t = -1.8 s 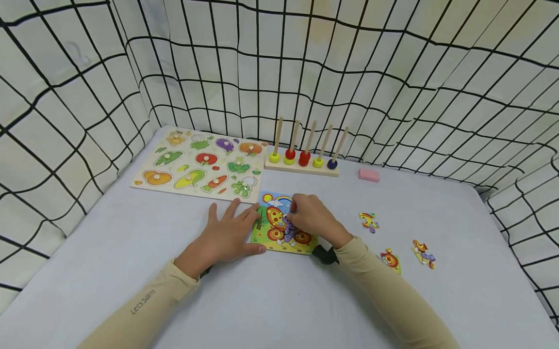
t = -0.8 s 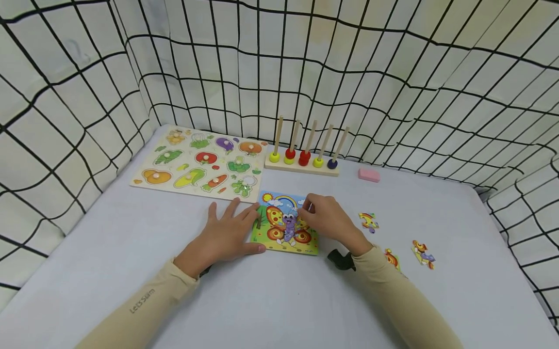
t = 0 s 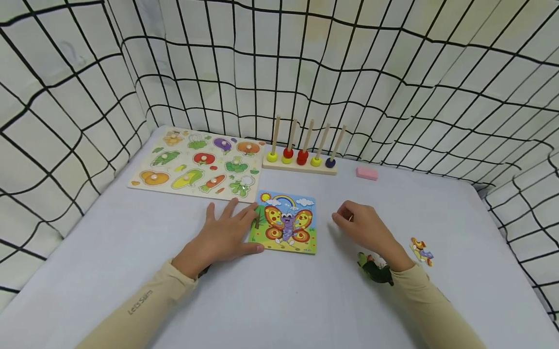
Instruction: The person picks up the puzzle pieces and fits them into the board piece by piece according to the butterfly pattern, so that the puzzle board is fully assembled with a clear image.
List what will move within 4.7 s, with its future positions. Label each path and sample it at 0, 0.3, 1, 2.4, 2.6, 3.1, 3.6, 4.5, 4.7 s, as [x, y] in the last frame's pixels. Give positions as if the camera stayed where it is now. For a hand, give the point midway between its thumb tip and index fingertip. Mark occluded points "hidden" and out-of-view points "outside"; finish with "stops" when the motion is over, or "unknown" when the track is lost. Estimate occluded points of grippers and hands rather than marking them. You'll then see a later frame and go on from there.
yellow and purple wing puzzle piece: hidden hidden [367, 220] [369, 221] [369, 221] [371, 221] [372, 221] [377, 222] [380, 225]
right hand: [324, 217] [340, 222] [357, 220] [356, 227] [356, 227] [355, 227] [352, 220] [361, 221] [366, 221]

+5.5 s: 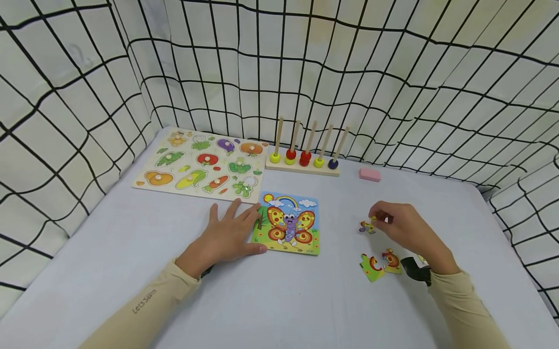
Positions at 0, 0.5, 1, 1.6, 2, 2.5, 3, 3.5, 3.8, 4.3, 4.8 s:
yellow and purple wing puzzle piece: [368, 226] [352, 226] [339, 223] [321, 219] [310, 218] [304, 217] stops
right hand: [360, 222] [346, 222] [333, 219] [316, 217] [307, 216] [300, 215] [296, 217] [297, 218] [295, 216] stops

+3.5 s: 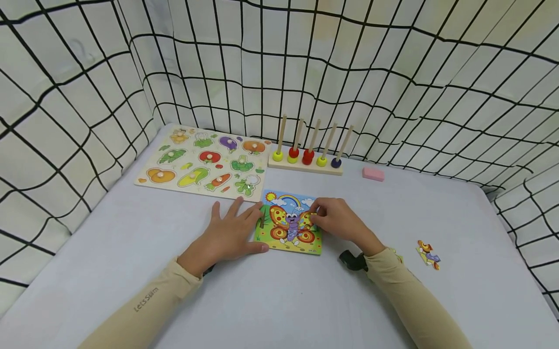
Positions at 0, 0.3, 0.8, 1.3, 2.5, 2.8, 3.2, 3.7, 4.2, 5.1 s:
right hand: [299, 217] [297, 215] [296, 215] [294, 216] [317, 216] [329, 219] [343, 219] [349, 226] [352, 246] [350, 258]

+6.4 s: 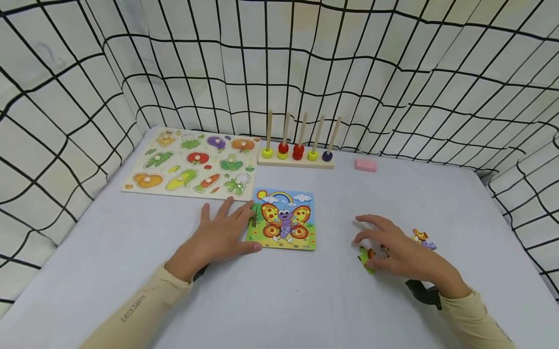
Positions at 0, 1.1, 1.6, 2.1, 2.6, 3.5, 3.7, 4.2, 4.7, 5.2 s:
green corner puzzle piece: [367, 259] [370, 259] [370, 260] [370, 260] [369, 261] [343, 254] [332, 249] [302, 240] [281, 234] [269, 230]
right hand: [349, 254] [353, 265] [353, 262] [354, 261] [351, 252] [330, 245] [319, 241] [293, 232] [274, 230] [265, 224]

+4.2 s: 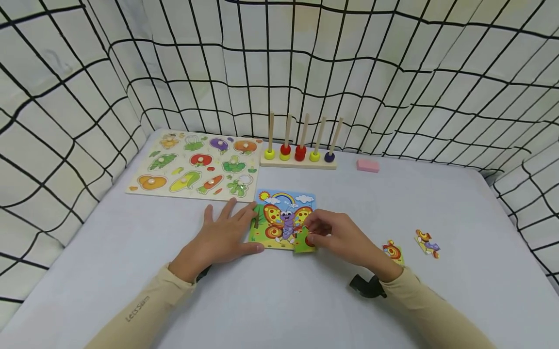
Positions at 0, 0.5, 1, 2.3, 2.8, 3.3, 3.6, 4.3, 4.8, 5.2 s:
green corner puzzle piece: [304, 240] [284, 235] [272, 231] [265, 231] [263, 232] [262, 233] [260, 234] [266, 233] stops
right hand: [295, 233] [276, 231] [267, 225] [259, 226] [257, 227] [255, 227] [253, 228] [279, 231] [313, 229] [343, 230]

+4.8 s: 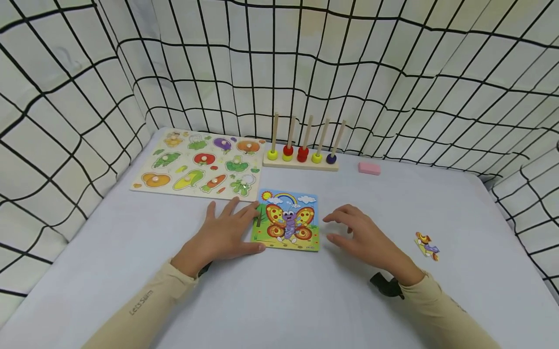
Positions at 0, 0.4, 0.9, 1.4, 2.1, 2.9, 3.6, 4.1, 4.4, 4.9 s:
orange-red wing puzzle piece: [391, 255] [391, 255] [391, 255] [395, 254] [396, 254] [392, 252] [391, 247] [372, 245] [356, 241] [341, 239]
right hand: [315, 229] [344, 230] [369, 246] [379, 261] [378, 263] [373, 254] [376, 244] [358, 237] [346, 235] [330, 234]

